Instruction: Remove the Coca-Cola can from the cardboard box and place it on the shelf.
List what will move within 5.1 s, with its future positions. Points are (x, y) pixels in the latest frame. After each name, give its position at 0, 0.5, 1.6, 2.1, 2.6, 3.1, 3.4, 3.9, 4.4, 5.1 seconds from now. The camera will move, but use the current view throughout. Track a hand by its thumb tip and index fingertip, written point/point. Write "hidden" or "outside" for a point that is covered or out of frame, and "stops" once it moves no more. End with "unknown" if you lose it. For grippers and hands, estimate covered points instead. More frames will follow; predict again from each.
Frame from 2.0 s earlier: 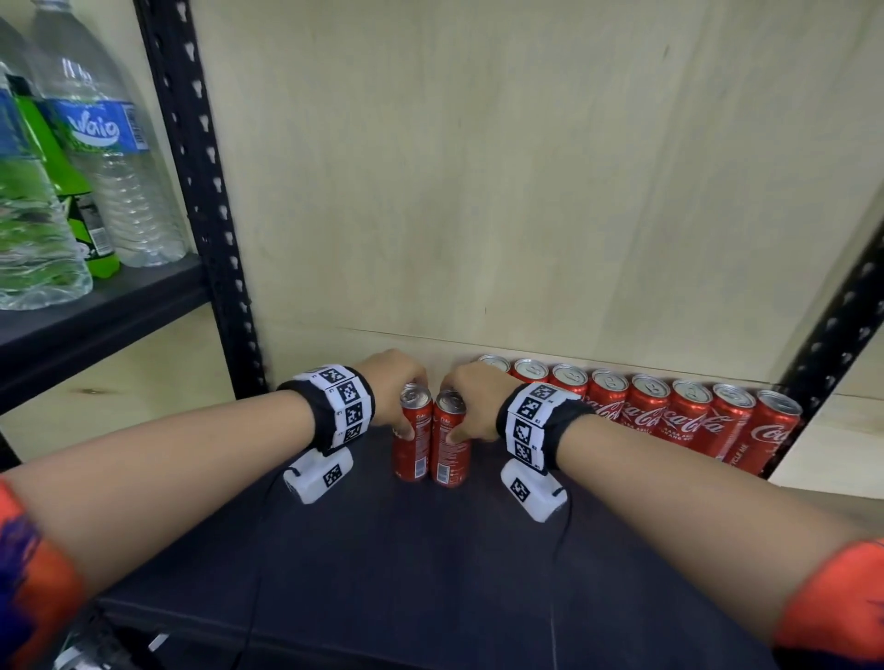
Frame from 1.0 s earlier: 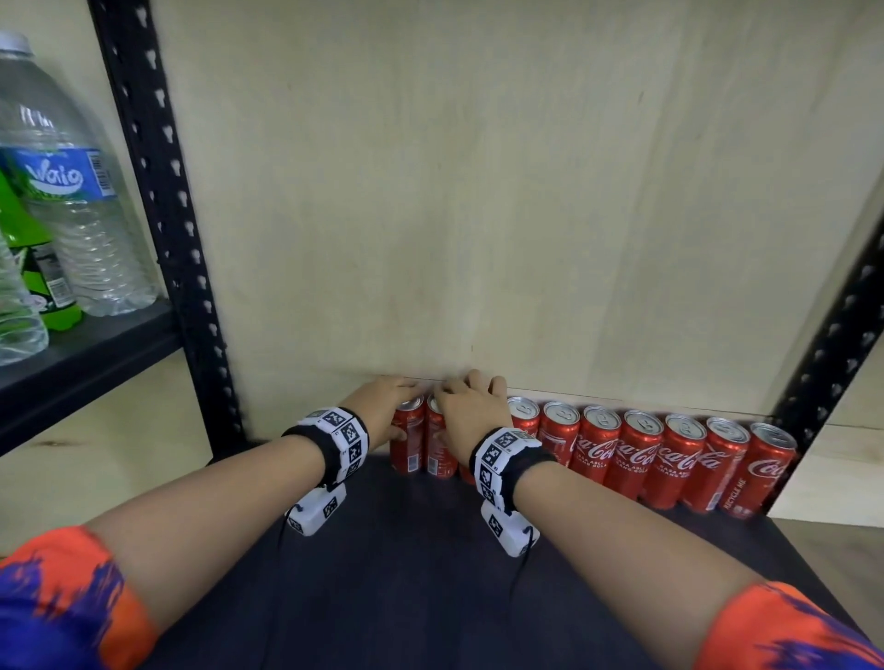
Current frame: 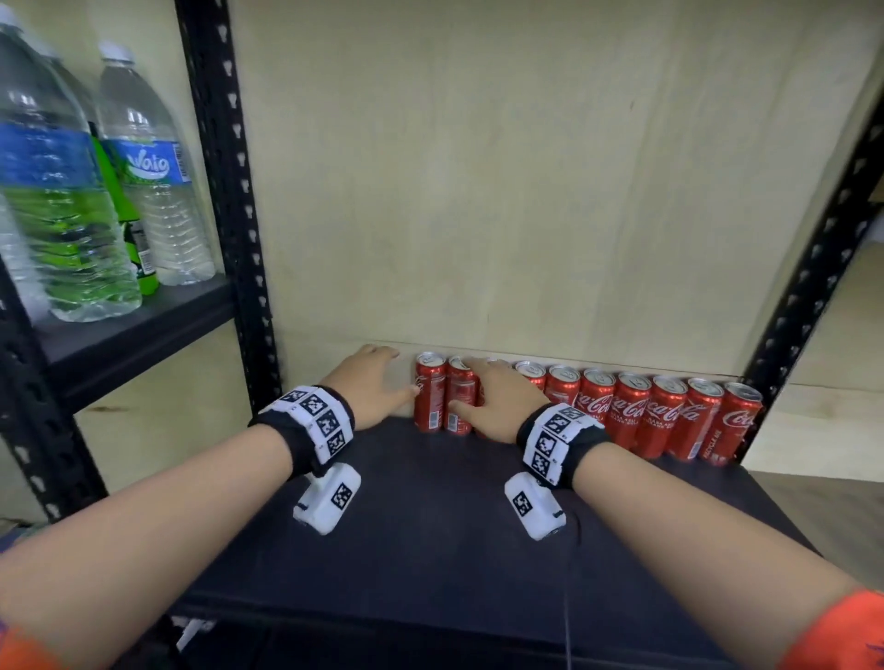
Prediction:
left hand: (413, 384)/(393, 346) (306, 532)/(294, 470) outside outside outside outside outside outside outside outside
right hand: (449, 402)/(460, 363) (426, 550)/(464, 478) outside outside outside outside outside outside outside outside

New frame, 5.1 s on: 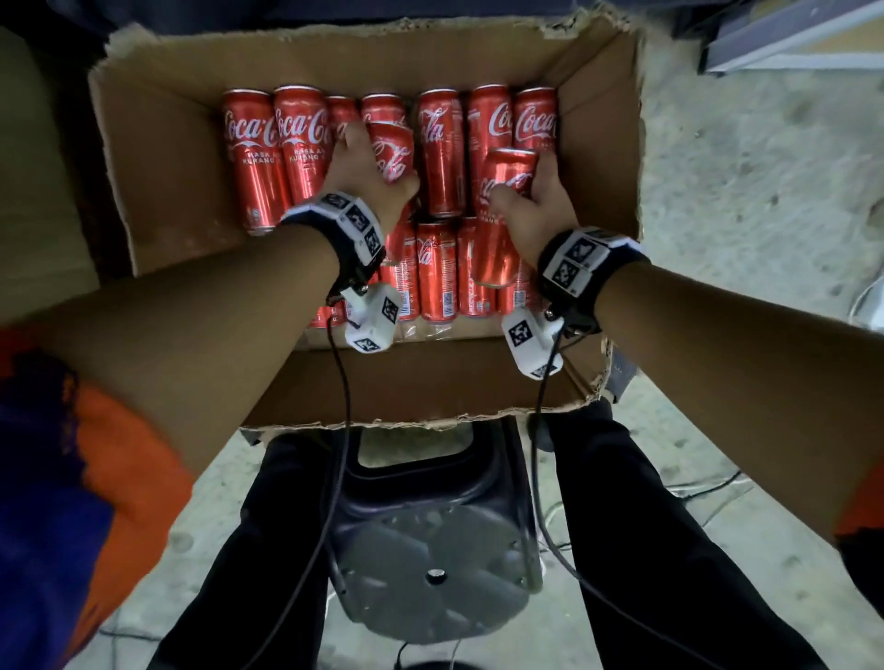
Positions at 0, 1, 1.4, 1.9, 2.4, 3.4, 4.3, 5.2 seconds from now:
right hand: (493, 185)/(523, 155) outside unknown

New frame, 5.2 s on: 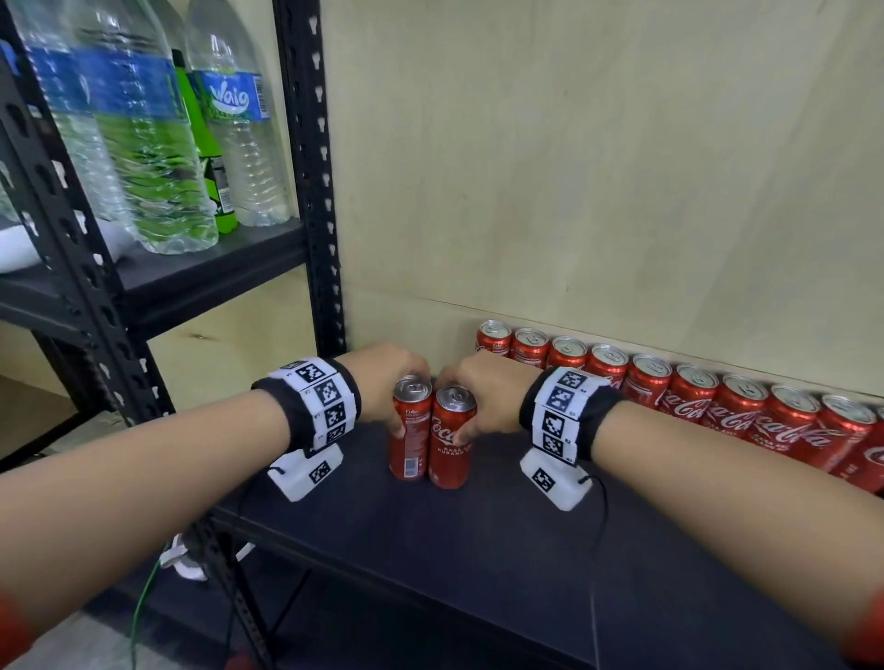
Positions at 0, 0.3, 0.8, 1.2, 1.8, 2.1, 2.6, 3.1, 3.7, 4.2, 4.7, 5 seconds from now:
red Coca-Cola can: (410, 428) (408, 395) (420, 366) (425, 351) (427, 348) (424, 348) (420, 348) (420, 348) hidden hidden hidden hidden
red Coca-Cola can: (450, 437) (442, 403) (449, 369) (451, 358) (451, 357) (453, 354) (450, 355) (450, 355) hidden hidden hidden hidden
left hand: (401, 438)/(422, 393) (399, 397)/(418, 355) (410, 369)/(426, 331) (415, 351)/(443, 309) (418, 344)/(439, 306) (422, 344)/(438, 307) (378, 371)/(367, 324) (289, 551)/(297, 478) outside outside outside outside
right hand: (454, 441)/(440, 397) (444, 401)/(438, 360) (449, 370)/(451, 343) (456, 349)/(458, 326) (453, 344)/(455, 311) (446, 344)/(464, 315) (459, 387)/(490, 340) (418, 616)/(490, 530) outside outside outside outside

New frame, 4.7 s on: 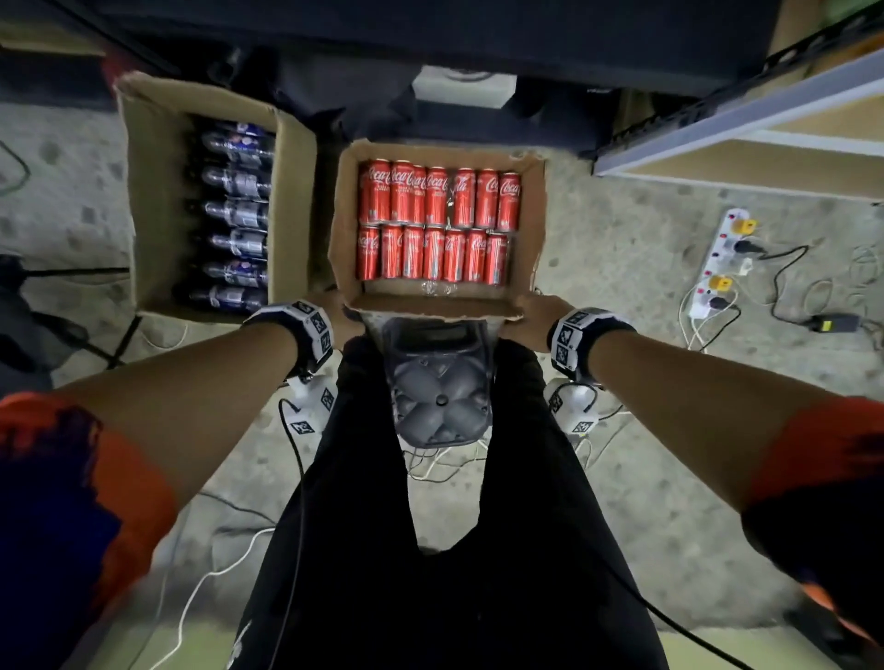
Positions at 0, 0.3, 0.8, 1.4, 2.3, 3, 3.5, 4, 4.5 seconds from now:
red Coca-Cola can: (380, 191) (380, 191) (380, 191) (380, 186) (397, 214) (424, 255) (407, 297) (345, 315) hidden
red Coca-Cola can: (402, 192) (402, 192) (402, 192) (400, 187) (443, 224) (484, 253) (513, 288) (664, 318) hidden
left hand: (365, 324)/(353, 323) (384, 301)/(369, 303) (386, 246)/(379, 234) (390, 193)/(371, 178) (406, 210)/(390, 202) (434, 238)/(426, 231) (448, 274)/(428, 258) (456, 264)/(401, 192) unknown
right hand: (501, 331)/(501, 307) (463, 310)/(459, 294) (432, 267)/(443, 234) (398, 199)/(416, 171) (432, 230)/(452, 205) (466, 243)/(476, 224) (484, 282)/(486, 258) (574, 255)/(596, 205) unknown

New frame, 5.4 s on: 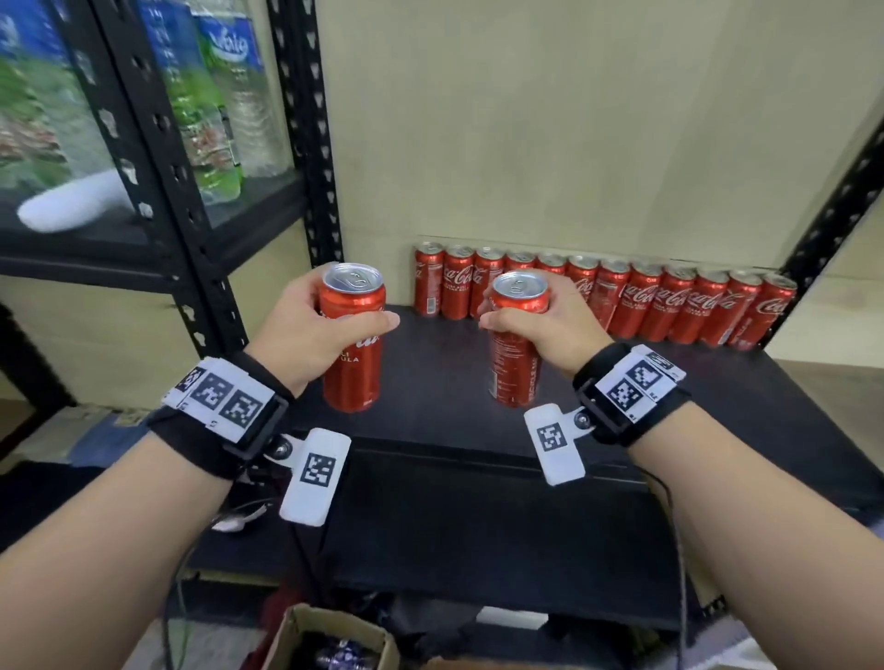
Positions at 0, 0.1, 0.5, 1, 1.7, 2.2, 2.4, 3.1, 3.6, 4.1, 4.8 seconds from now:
red Coca-Cola can: (352, 338) (358, 341) (403, 360) (424, 375) (428, 374) (421, 364) (402, 346) (368, 294) (370, 284) (371, 281) (368, 276)
red Coca-Cola can: (517, 338) (504, 332) (485, 337) (481, 360) (487, 362) (458, 354) (437, 338) (395, 294) (392, 285) (393, 283) (398, 278)
left hand: (397, 319)/(380, 285) (404, 318)/(384, 286) (454, 342)/(429, 319) (463, 359)/(450, 335) (454, 371)/(444, 319) (436, 365)/(438, 326) (413, 343)/(412, 311) (370, 288)/(372, 254) (370, 264)/(382, 235) (371, 268)/(379, 234) (411, 253)/(390, 220)
right hand: (483, 322)/(490, 305) (474, 314)/(479, 294) (474, 326)/(476, 306) (476, 352)/(478, 328) (511, 348)/(472, 310) (475, 344)/(447, 314) (452, 328)/(431, 303) (397, 284)/(393, 258) (401, 275)/(399, 245) (394, 269)/(393, 236) (448, 252)/(459, 209)

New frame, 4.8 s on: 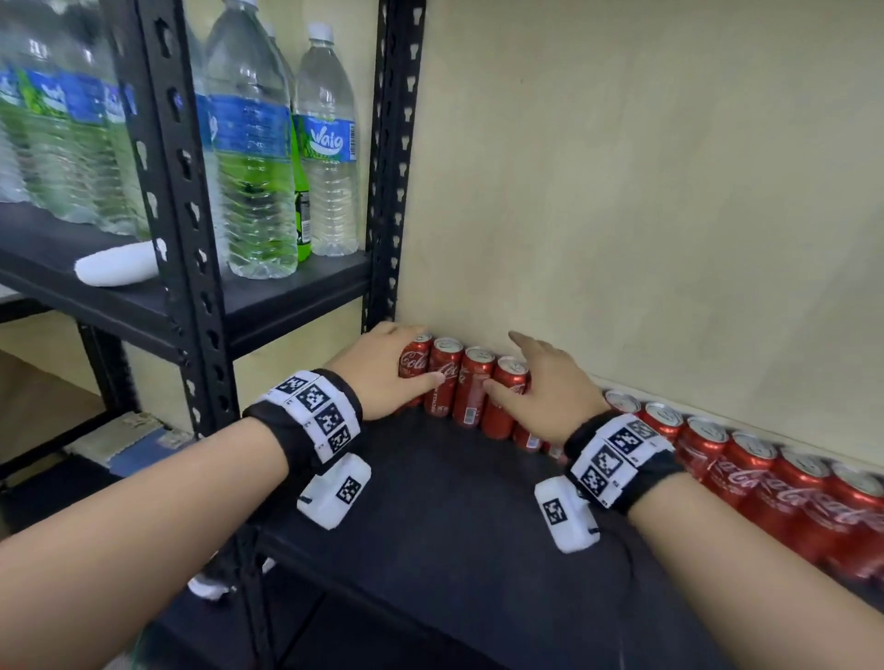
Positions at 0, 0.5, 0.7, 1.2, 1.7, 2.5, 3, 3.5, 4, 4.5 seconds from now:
left hand: (441, 373)/(431, 329) (367, 519)/(358, 455) (353, 638)/(355, 537) outside outside outside outside outside outside outside
right hand: (487, 380)/(513, 330) (508, 568)/(559, 490) outside/(590, 628) outside outside outside outside outside outside outside

